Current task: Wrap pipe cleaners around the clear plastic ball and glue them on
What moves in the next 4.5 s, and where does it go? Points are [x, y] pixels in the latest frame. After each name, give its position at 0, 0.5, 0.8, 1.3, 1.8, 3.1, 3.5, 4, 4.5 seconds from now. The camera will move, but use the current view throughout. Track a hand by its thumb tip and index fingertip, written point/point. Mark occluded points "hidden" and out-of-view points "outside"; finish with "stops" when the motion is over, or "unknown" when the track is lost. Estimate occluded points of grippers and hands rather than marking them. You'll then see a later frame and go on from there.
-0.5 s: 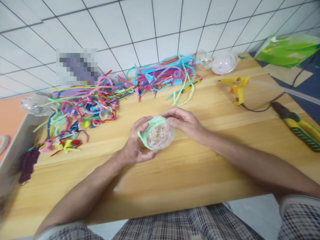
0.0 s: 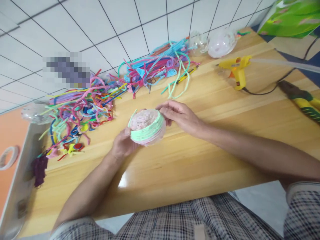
clear plastic ball wrapped in green and pink pipe cleaners: [147, 127] [146, 126] [147, 126] [147, 125] [145, 122] [142, 120] [141, 118] [143, 117] [146, 120]
left hand: [128, 129]/[145, 115] [130, 125]/[145, 119] [133, 124]/[145, 121] [134, 126]/[146, 116] [132, 123]/[141, 107] [130, 120]/[141, 106] [129, 118]/[138, 106] [132, 120]/[135, 103] [143, 132]/[134, 109]
right hand: [156, 110]/[157, 113] [158, 130]/[148, 119] [158, 133]/[147, 123] [159, 133]/[149, 120] [159, 128]/[149, 123] [159, 134]/[148, 117] [159, 132]/[149, 113] [162, 115]/[168, 118] [156, 124]/[155, 110]

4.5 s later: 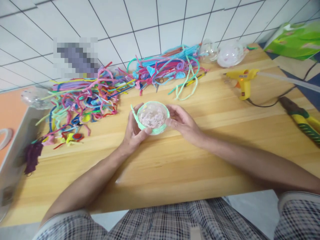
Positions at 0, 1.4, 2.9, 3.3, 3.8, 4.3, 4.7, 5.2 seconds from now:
clear plastic ball wrapped in green and pink pipe cleaners: [153, 117] [153, 116] [156, 120] [161, 125] stops
left hand: [150, 128]/[142, 105] [146, 123]/[145, 105] [163, 140]/[148, 112] [164, 140]/[161, 122] [164, 140]/[160, 121] [163, 140]/[168, 134] [163, 140]/[166, 130] [163, 137]/[168, 129]
right hand: [164, 122]/[162, 109] [163, 137]/[162, 112] [176, 108]/[175, 117] [173, 107]/[177, 115] [167, 122]/[165, 110] stops

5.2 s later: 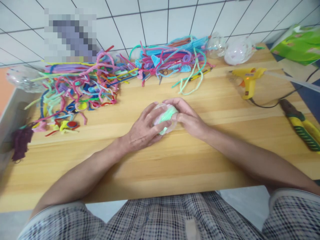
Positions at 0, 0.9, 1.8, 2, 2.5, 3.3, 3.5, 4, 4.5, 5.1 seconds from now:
yellow hot glue gun: [249, 75] [249, 75] [249, 75] [249, 75] [249, 75] [237, 74] [214, 95] [191, 118] [194, 118] [195, 117]
left hand: [163, 131]/[170, 123] [166, 133]/[169, 116] [164, 131]/[171, 120] [164, 131]/[168, 120] [163, 129]/[160, 112] [163, 128]/[162, 112] stops
right hand: [170, 117]/[166, 104] [168, 121]/[166, 104] [170, 116]/[166, 104] [171, 112]/[167, 103] [193, 91]/[194, 100] [226, 87]/[228, 86] [203, 105]/[204, 100] [193, 120]/[184, 113] [193, 120]/[187, 117] [194, 121]/[188, 117]

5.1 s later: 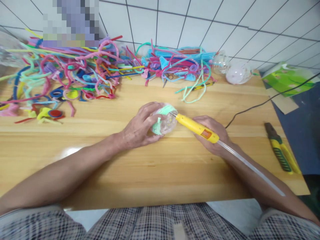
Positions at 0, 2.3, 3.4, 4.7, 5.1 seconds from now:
right hand: [193, 130]/[188, 126] [190, 136]/[187, 133] [190, 134]/[186, 129] stops

